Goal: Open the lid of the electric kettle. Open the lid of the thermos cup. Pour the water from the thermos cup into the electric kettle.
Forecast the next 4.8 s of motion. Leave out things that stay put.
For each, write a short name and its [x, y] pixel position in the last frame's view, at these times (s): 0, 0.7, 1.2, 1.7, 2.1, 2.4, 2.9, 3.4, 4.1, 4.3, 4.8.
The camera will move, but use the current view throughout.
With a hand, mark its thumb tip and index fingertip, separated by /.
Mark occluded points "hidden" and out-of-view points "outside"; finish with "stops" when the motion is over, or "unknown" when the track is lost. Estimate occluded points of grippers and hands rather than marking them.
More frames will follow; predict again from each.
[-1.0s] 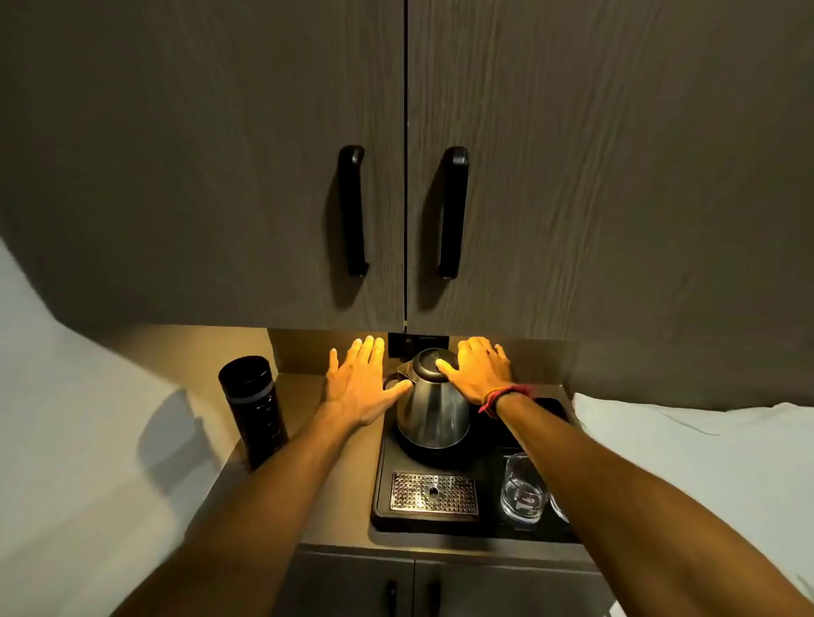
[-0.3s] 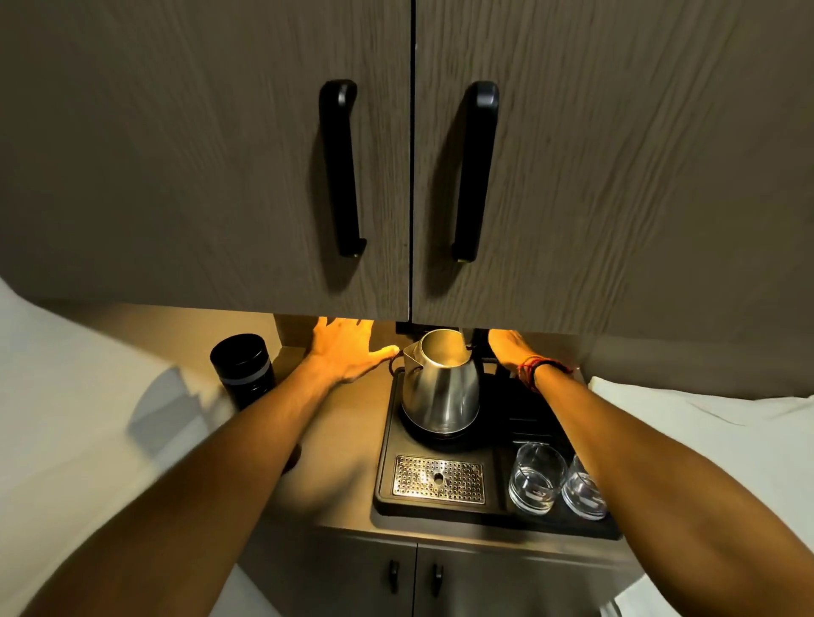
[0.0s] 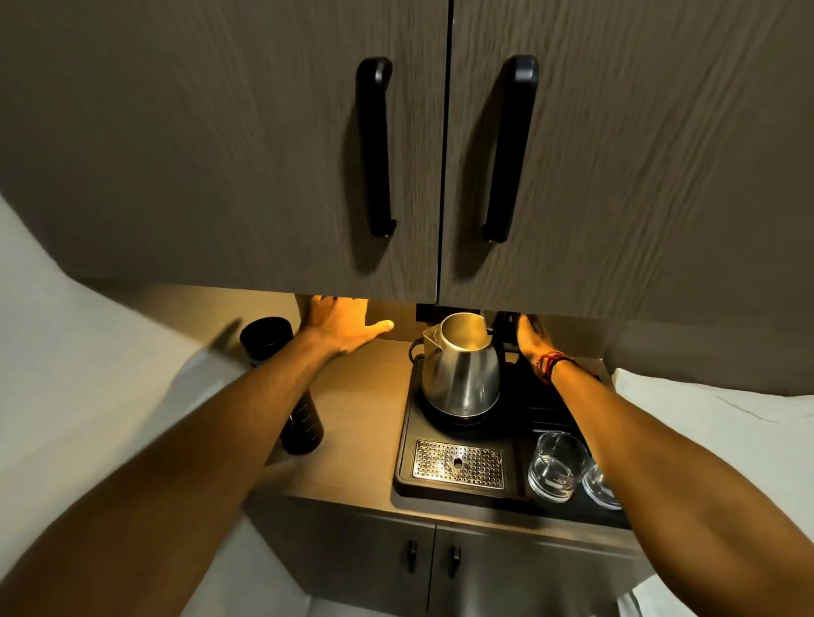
stainless steel electric kettle: [460, 369] [355, 376] [346, 385] stops
black thermos cup body: [290, 402] [290, 402] [290, 402] [290, 402] [290, 402] [290, 402] [279, 399] [262, 385] [246, 382] stops
round black thermos lid: [267, 338] [271, 332] [272, 335] [352, 440] [345, 458] stops
left hand: [390, 319]/[357, 314] [293, 360]/[281, 323] [295, 338]/[266, 314] [366, 452]/[351, 419] [373, 423]/[354, 390] [294, 353]/[244, 334] [308, 387]/[280, 364] [314, 381]/[279, 355] [305, 378]/[275, 350] stops
right hand: [521, 315]/[516, 318] [390, 317]/[391, 346] [377, 334]/[386, 330] [370, 325]/[391, 309] [371, 326]/[393, 308] [371, 325]/[392, 305] [372, 326]/[394, 308] [369, 322]/[399, 306] stops

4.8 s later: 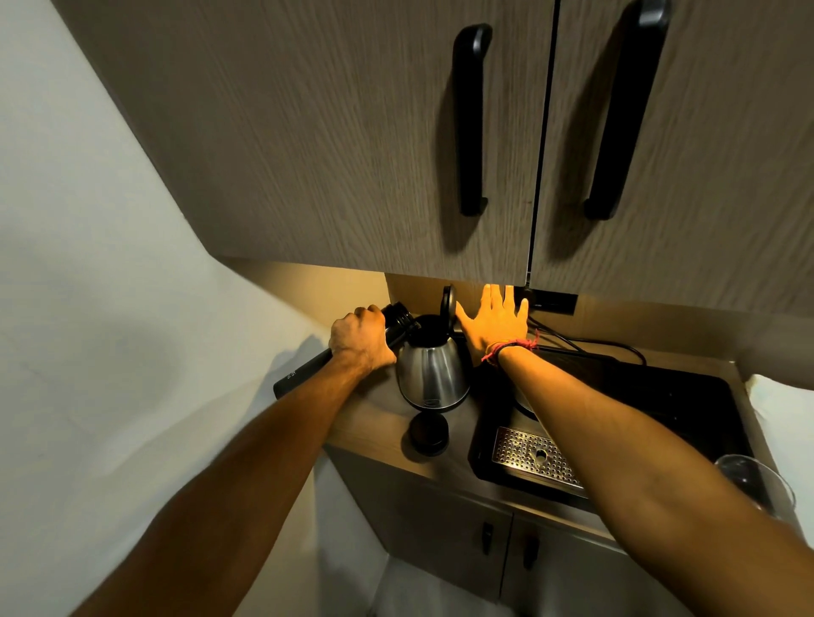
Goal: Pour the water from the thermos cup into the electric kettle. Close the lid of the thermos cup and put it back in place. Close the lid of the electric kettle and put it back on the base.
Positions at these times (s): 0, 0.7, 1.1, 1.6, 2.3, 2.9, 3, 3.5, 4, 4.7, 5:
black thermos cup body: [341, 351] [340, 352] [376, 361] [362, 367] [339, 357] [339, 357] [339, 357] [350, 377] [351, 379] [362, 356] [362, 356]
round black thermos lid: [429, 433] [429, 433] [429, 433] [429, 433] [429, 433] [420, 434] [417, 436] [358, 310] [345, 315] stops
left hand: [388, 353]/[368, 324] [387, 353]/[368, 322] [410, 348]/[379, 323] [389, 356]/[354, 334] [434, 368]/[414, 314] [397, 353]/[408, 307] [388, 345]/[386, 294] [366, 364]/[347, 329] [369, 358]/[348, 339] [436, 363]/[425, 309] [444, 367]/[423, 318]
right hand: [458, 304]/[491, 288] [457, 304]/[491, 288] [457, 306]/[485, 290] [450, 334]/[445, 305] [436, 333]/[432, 309] [418, 455]/[406, 423] [418, 456]/[402, 420] [348, 334]/[350, 294] [326, 348]/[355, 295] [458, 348]/[466, 328] [467, 339]/[470, 327]

